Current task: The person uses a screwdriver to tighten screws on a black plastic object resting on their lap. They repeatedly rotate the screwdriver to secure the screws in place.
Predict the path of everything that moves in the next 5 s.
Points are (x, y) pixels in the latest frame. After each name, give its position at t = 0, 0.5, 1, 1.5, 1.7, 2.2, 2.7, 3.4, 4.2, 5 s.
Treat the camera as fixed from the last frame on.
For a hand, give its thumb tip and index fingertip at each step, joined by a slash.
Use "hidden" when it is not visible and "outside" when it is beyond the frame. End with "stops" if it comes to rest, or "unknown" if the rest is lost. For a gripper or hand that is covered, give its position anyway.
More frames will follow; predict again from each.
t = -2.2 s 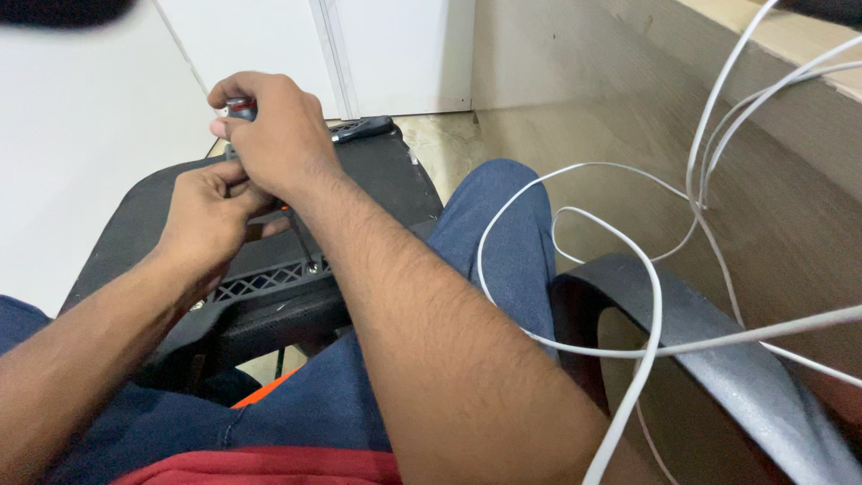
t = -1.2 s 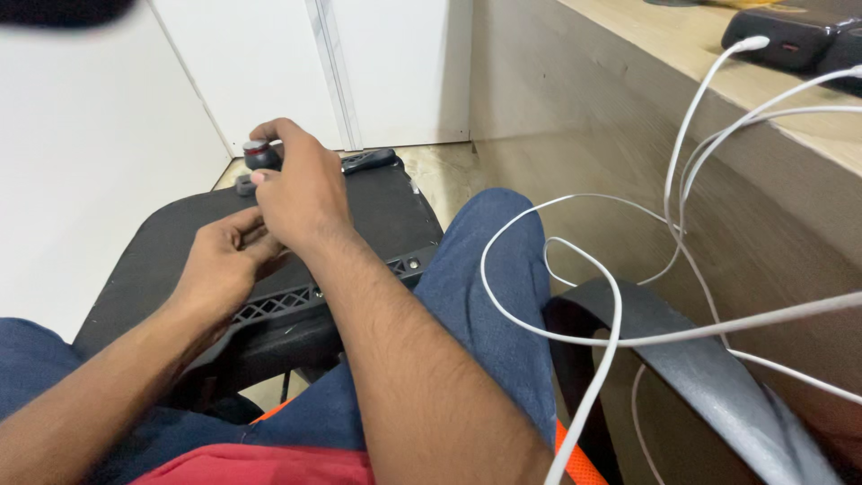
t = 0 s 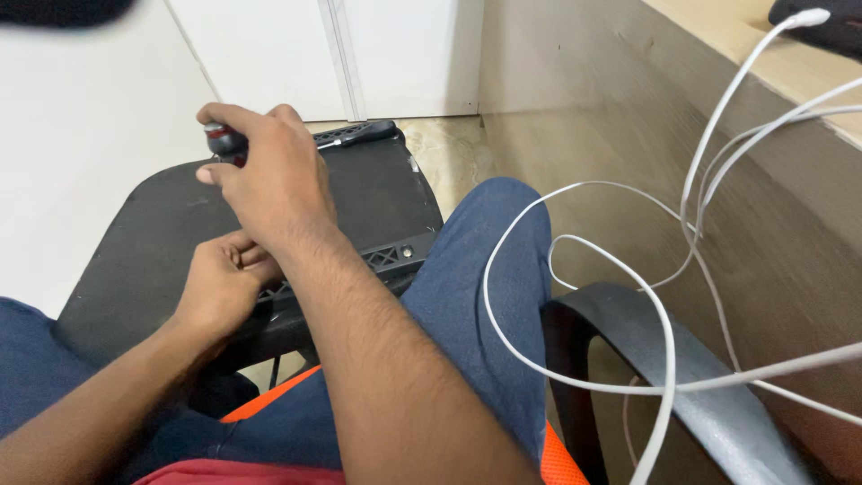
red and black screwdriver: (232, 150) (235, 151) (253, 183) (253, 171) (239, 159) (237, 159) (258, 130) (263, 127) (245, 148) (246, 141)
left hand: (285, 261)/(294, 246) (285, 251)/(289, 267) (284, 241)/(291, 244) (281, 247)/(297, 246) (280, 249)/(291, 258) (266, 226)/(276, 208) (287, 216)/(298, 212) (280, 223)/(299, 211) (292, 253)/(306, 250) (291, 255)/(307, 255)
right hand: (204, 174)/(202, 121) (228, 168)/(205, 102) (276, 240)/(283, 216) (239, 194)/(275, 152) (225, 185)/(240, 119) (257, 185)/(230, 114) (242, 141)/(253, 110) (258, 133)/(246, 99) (221, 148)/(221, 123) (227, 150)/(232, 131)

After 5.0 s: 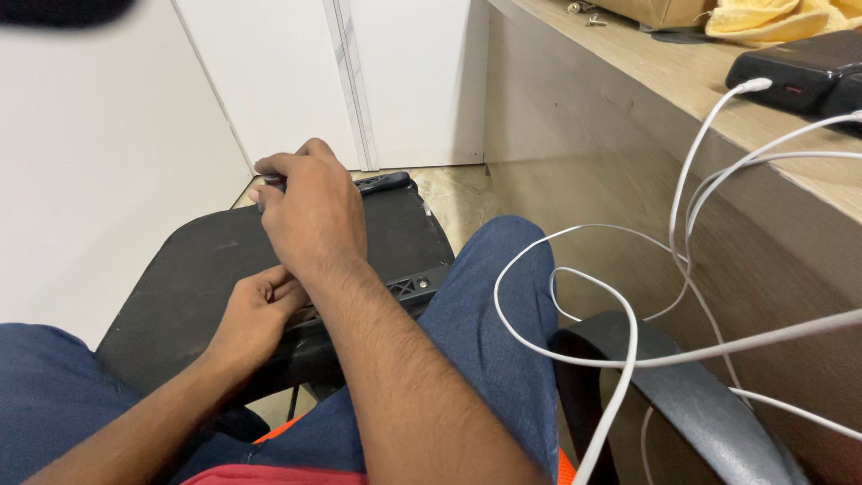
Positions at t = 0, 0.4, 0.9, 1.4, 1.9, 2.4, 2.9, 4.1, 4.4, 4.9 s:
left hand: (310, 287)/(324, 286) (310, 286)/(320, 292) (309, 285)/(318, 296) (305, 290)/(319, 290) (305, 289)/(320, 289) (307, 289)/(319, 294) (306, 290)/(319, 294) (310, 293)/(319, 305) (311, 294)/(319, 306) (307, 297)/(314, 311)
right hand: (262, 195)/(265, 178) (261, 201)/(266, 172) (273, 190)/(264, 166) (288, 188)/(275, 163) (278, 193)/(266, 162) (269, 200)/(258, 173) (266, 194)/(261, 182) (261, 196)/(257, 176) (247, 197)/(263, 179) (258, 188)/(259, 173)

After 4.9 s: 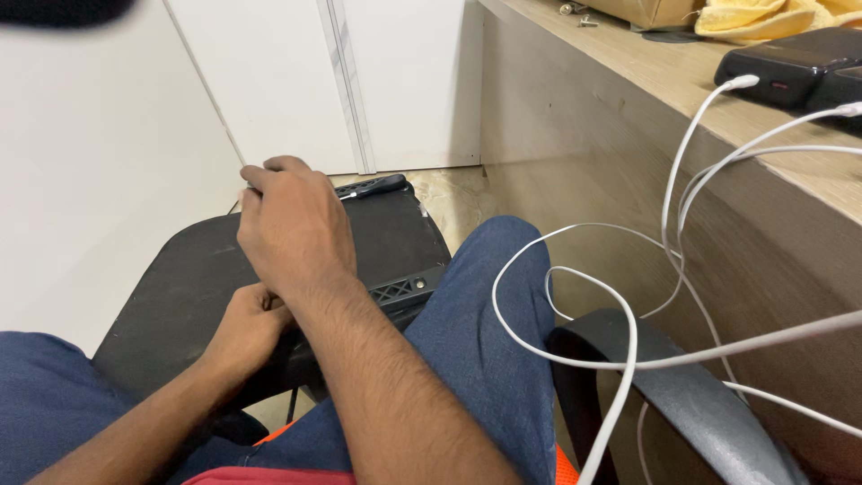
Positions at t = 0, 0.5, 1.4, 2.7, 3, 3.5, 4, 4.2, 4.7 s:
left hand: (301, 300)/(308, 314) (303, 306)/(311, 312) (301, 308)/(310, 315) (328, 324)/(311, 305) (330, 321)/(315, 300) (321, 321)/(307, 308) (311, 321)/(303, 306) (315, 319)/(303, 309) (320, 320)/(307, 308)
right hand: (249, 192)/(250, 177) (255, 202)/(239, 183) (230, 207)/(240, 192) (244, 195)/(249, 189) (264, 187)/(250, 173) (243, 193)/(245, 188) (234, 201)/(240, 191) (261, 193)/(240, 177) (255, 194)/(239, 177)

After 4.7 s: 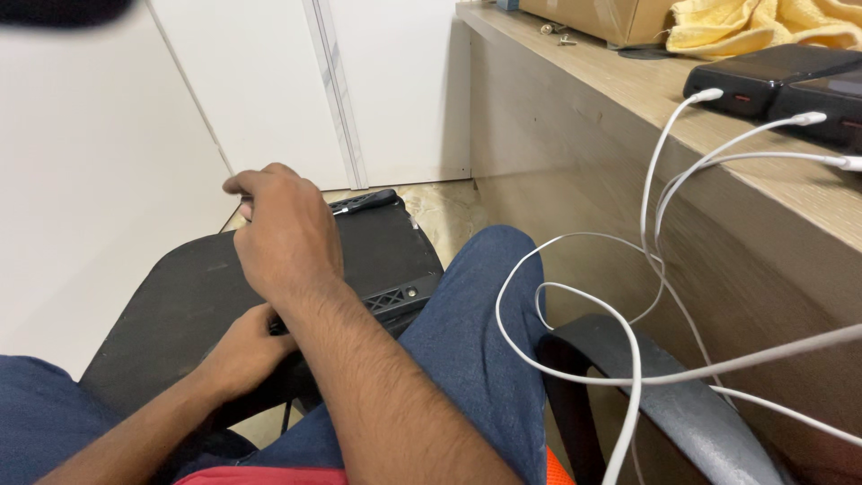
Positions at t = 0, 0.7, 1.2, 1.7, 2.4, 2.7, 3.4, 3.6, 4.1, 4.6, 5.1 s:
red and black screwdriver: (248, 203) (243, 208) (252, 204) (234, 213) (237, 220) (248, 221) (255, 219) (255, 213) (261, 215) (252, 221) (250, 221)
right hand: (249, 208)/(232, 192) (248, 213)/(229, 192) (230, 216)/(246, 187) (231, 226)/(225, 204) (246, 235)/(229, 194) (238, 237)/(238, 197) (251, 233)/(251, 193) (255, 223)/(250, 181) (269, 227)/(260, 182) (250, 234)/(243, 197) (243, 239)/(236, 197)

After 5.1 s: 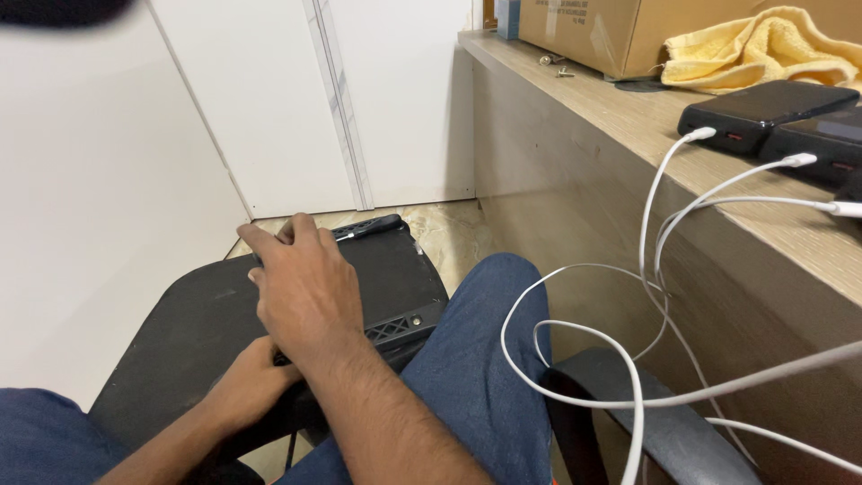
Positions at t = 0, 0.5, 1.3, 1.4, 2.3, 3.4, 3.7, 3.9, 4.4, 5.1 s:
red and black screwdriver: (260, 257) (251, 259) (272, 260) (269, 256) (268, 250) (255, 256) (276, 240) (263, 242) (291, 240) (286, 259)
left hand: (316, 362)/(312, 365) (315, 359)/(310, 353) (319, 357)/(314, 354) (319, 366)/(314, 339) (315, 359)/(309, 346) (313, 352)/(315, 346) (316, 353)/(313, 338) (319, 351)/(311, 338) (314, 364)/(316, 339) (319, 385)/(313, 355)
right hand: (253, 275)/(247, 234) (252, 275)/(244, 238) (273, 270)/(263, 230) (277, 277)/(254, 225) (264, 268)/(266, 225) (261, 274)/(235, 232) (281, 256)/(261, 213) (284, 264)/(242, 216) (283, 261)/(286, 214) (274, 277)/(272, 241)

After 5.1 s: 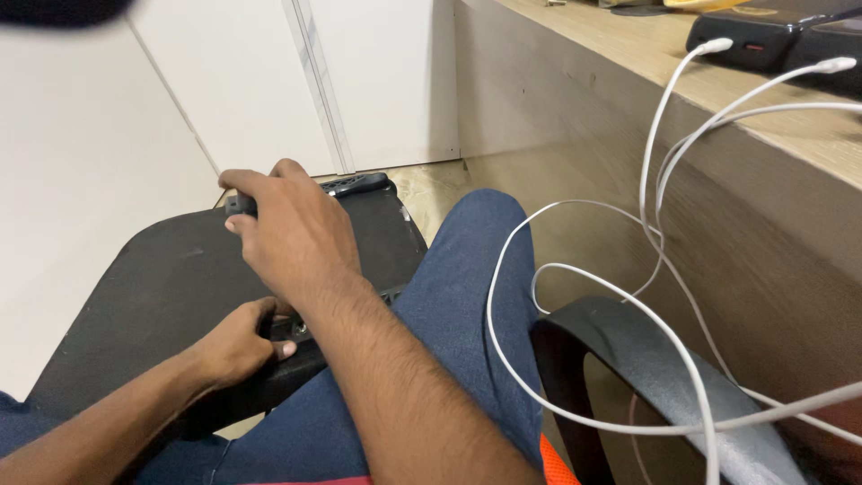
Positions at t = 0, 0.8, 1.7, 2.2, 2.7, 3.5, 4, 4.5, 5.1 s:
red and black screwdriver: (246, 205) (217, 218) (226, 224) (220, 222) (221, 220) (220, 238) (221, 228) (221, 221) (224, 208)
left hand: (299, 346)/(294, 315) (305, 331)/(312, 328) (296, 338)/(292, 324) (294, 320)/(291, 318) (296, 321)/(294, 322) (295, 322)/(294, 325) (290, 318)/(282, 316) (279, 286)/(276, 280) (252, 270)/(254, 254)
right hand: (232, 224)/(229, 184) (235, 252)/(195, 196) (228, 239)/(213, 196) (213, 242)/(202, 193) (216, 237)/(205, 198) (211, 239)/(199, 201) (197, 243)/(202, 215) (192, 239)/(212, 199) (209, 224)/(200, 196)

